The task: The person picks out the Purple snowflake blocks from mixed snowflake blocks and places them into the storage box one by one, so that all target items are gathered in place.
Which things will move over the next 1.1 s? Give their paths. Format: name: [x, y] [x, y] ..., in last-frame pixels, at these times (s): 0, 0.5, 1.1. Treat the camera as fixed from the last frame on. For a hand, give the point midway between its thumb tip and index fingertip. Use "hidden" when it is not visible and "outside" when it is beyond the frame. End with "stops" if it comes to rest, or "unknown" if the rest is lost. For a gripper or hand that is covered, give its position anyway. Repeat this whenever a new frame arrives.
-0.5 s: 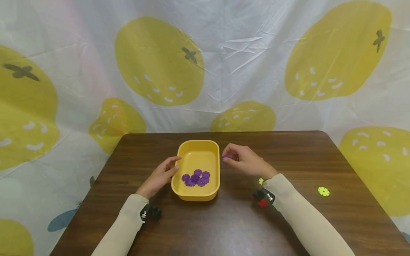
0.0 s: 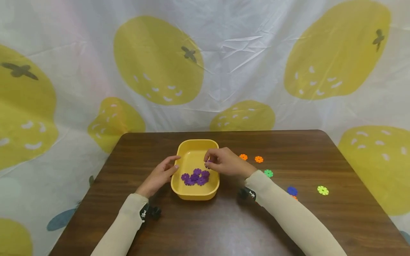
purple snowflake block: [208, 164] [202, 174] [208, 184]
right hand: [208, 162] [202, 169] [205, 165]

